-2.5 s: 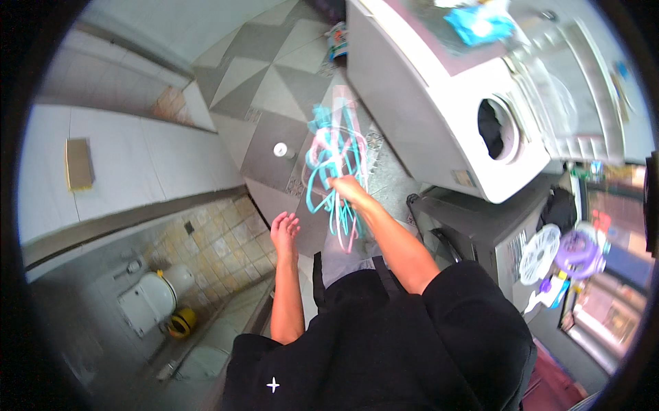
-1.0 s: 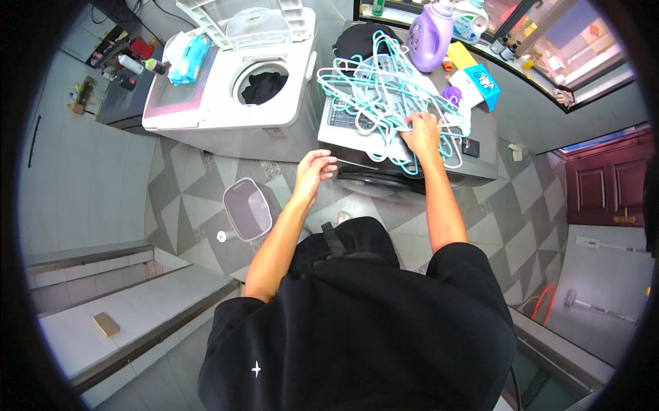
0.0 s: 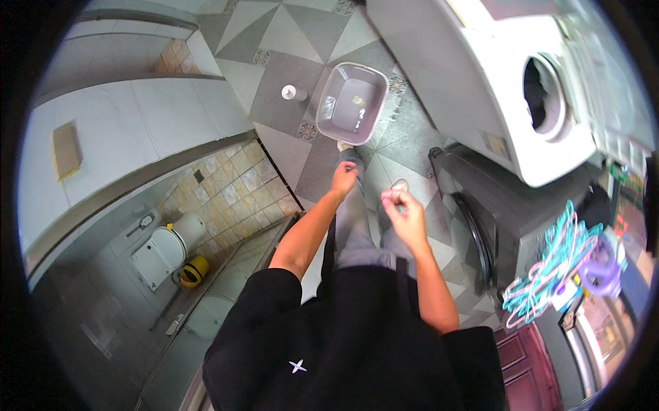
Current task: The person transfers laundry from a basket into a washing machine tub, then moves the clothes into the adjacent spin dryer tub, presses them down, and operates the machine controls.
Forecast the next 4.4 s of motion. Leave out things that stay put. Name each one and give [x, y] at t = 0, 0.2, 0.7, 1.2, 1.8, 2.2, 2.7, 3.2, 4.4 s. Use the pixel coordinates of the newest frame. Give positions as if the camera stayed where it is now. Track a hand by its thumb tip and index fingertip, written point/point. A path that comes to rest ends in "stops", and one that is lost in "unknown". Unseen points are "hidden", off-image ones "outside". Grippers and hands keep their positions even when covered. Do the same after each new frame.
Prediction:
lilac plastic laundry basket: [352, 103] [352, 103] [354, 95] [327, 57] outside outside outside hidden hidden
crumpled paper scrap: [358, 101] [358, 101] [358, 101] [341, 58] [318, 24] hidden hidden hidden hidden
left hand: [358, 170]/[353, 164] [335, 153]/[321, 147] [327, 126]/[326, 123] [292, 124]/[289, 118] [238, 56]/[221, 58] [228, 12]/[218, 12] outside unknown
right hand: [390, 201]/[389, 197] [371, 190]/[371, 187] [368, 183]/[370, 180] [339, 101]/[347, 87] [307, 18]/[311, 12] outside outside unknown

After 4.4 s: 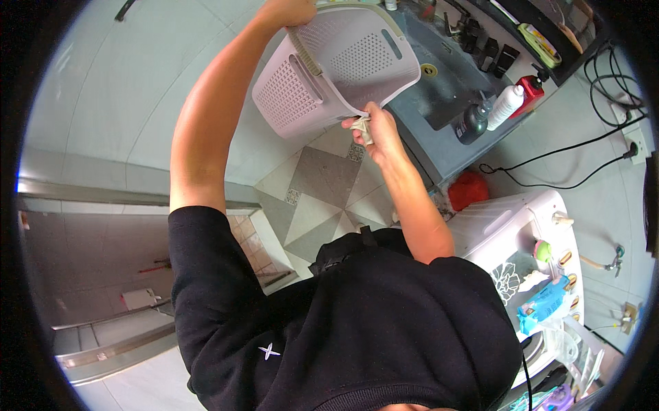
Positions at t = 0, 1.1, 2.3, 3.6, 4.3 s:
lilac plastic laundry basket: [335, 70] [412, 39] [392, 32] [348, 61] [327, 186]
crumpled paper scrap: [362, 128] [377, 107] hidden [392, 131] [440, 132]
left hand: [300, 15]/[296, 20] [426, 3]/[421, 2] [442, 71]/[446, 66] [272, 95]/[266, 86] [304, 165]/[302, 163]
right hand: [362, 106]/[352, 114] [378, 90]/[372, 88] [366, 101]/[365, 105] [389, 107]/[385, 114] [417, 193]/[421, 185]

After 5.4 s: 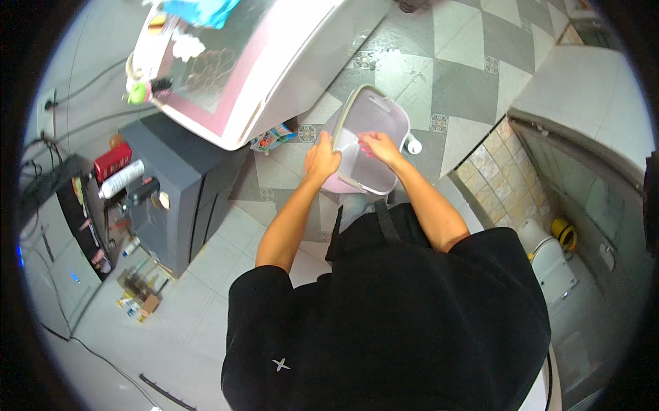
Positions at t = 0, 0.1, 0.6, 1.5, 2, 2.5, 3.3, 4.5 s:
lilac plastic laundry basket: [369, 140] [398, 130] [460, 53] [488, 40] [482, 44] [490, 28] stops
left hand: [334, 152]/[326, 141] [354, 142]/[344, 128] [414, 102]/[403, 79] [364, 31]/[364, 30] [398, 32]/[397, 31] outside outside outside
right hand: [362, 135]/[361, 135] [362, 120]/[359, 123] [426, 67]/[426, 69] [474, 60]/[474, 62] [467, 63]/[466, 65] [462, 43]/[459, 43] outside unknown

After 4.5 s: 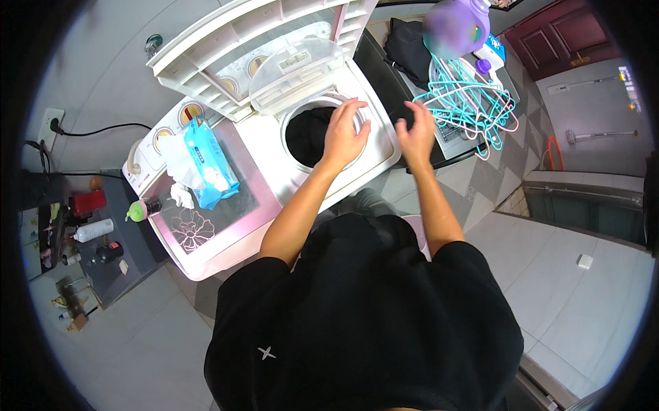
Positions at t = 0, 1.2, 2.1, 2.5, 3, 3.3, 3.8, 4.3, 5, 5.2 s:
round slotted plastic spin cover: [453, 82] [442, 75] [387, 78] [341, 139] [326, 145] [320, 134] [324, 131] [320, 136] stops
left hand: [368, 122]/[364, 104] [420, 80]/[416, 84] [340, 68]/[341, 68] [296, 141]/[295, 142] [292, 152]/[290, 149] [291, 151]/[282, 145] [288, 168]/[278, 151] [279, 171]/[271, 160] stops
right hand: [403, 121]/[410, 103] [433, 116]/[443, 110] [427, 116]/[439, 109] [424, 106]/[432, 92] [324, 166]/[320, 137] [320, 168]/[331, 147] [319, 149]/[331, 142] [325, 158]/[323, 143] [304, 158]/[293, 146] [307, 159]/[297, 150]

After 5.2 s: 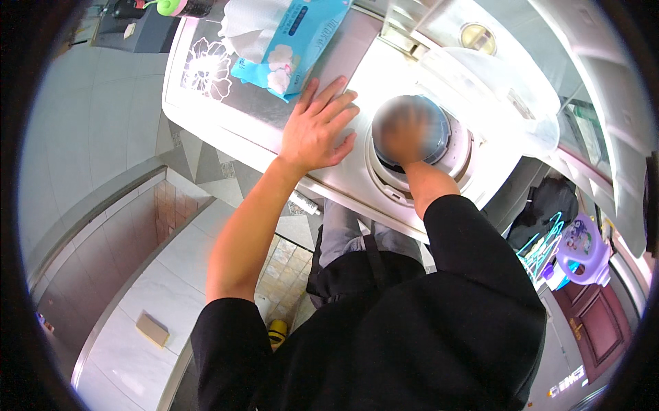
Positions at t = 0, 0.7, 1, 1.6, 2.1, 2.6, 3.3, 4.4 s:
round slotted plastic spin cover: [411, 130] [411, 133] [413, 127] [403, 132] [402, 132] [401, 129] [400, 126] [397, 121]
left hand: [348, 132]/[356, 110] [350, 124]/[354, 109] [348, 124]/[352, 109] [346, 126]/[352, 111] [387, 143]/[405, 117] [375, 145]/[411, 113] [371, 151]/[407, 113] [365, 124]/[407, 112]
right hand: [379, 125]/[383, 109] [394, 121]/[399, 115] [383, 124]/[397, 112] [378, 126]/[431, 113] [377, 140]/[422, 114] [377, 155]/[414, 118] [379, 150]/[410, 115] [378, 128]/[408, 116]

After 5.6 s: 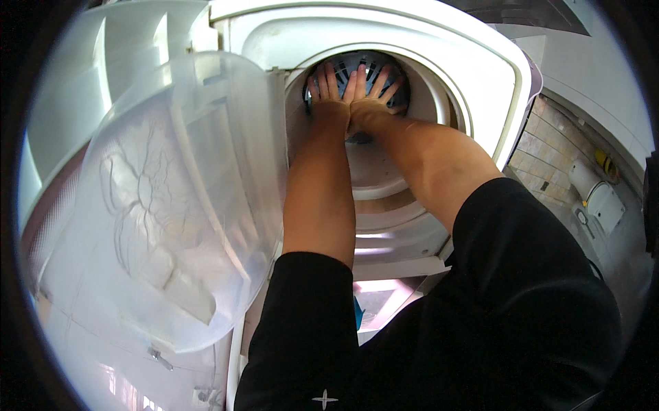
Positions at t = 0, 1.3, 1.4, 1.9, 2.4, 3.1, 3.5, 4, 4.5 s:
round slotted plastic spin cover: [356, 92] [359, 93] [356, 95] [356, 92] [361, 100] [365, 116] [363, 101] [360, 87] [345, 46]
left hand: [349, 115]/[351, 71] [355, 101]/[346, 77] [357, 100]/[346, 75] [359, 93]/[340, 69] [369, 133]/[352, 100] [390, 246]/[365, 248] [382, 252]/[373, 249] [383, 256]/[372, 260] [398, 248]/[379, 257]
right hand: [339, 117]/[358, 72] [352, 109]/[349, 80] [351, 111]/[347, 81] [350, 100]/[341, 75] [380, 138]/[365, 94] [390, 146]/[374, 120] [391, 115]/[341, 93] [388, 125]/[326, 75] [365, 95]/[321, 50]

